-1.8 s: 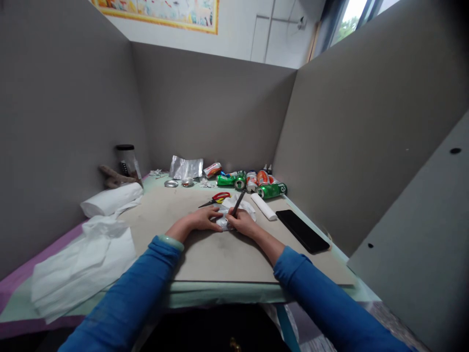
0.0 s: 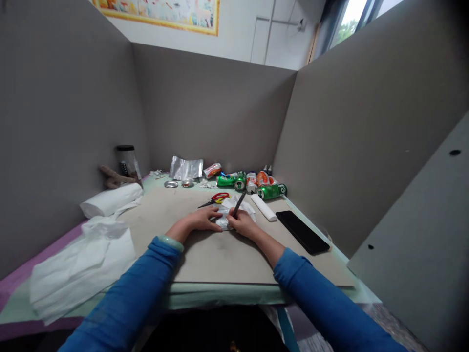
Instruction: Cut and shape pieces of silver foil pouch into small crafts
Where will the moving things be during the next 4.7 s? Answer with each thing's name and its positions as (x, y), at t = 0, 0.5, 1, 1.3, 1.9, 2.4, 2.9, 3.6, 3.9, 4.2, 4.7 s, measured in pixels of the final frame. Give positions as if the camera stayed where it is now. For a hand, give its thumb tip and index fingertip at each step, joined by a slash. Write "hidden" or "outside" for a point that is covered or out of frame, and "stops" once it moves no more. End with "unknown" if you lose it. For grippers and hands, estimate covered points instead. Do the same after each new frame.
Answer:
right hand: (228, 217)/(229, 222) (228, 218)/(228, 222) (230, 211)/(231, 216) (232, 205)/(233, 210) (228, 215)/(229, 219) (227, 215)/(228, 220) stops

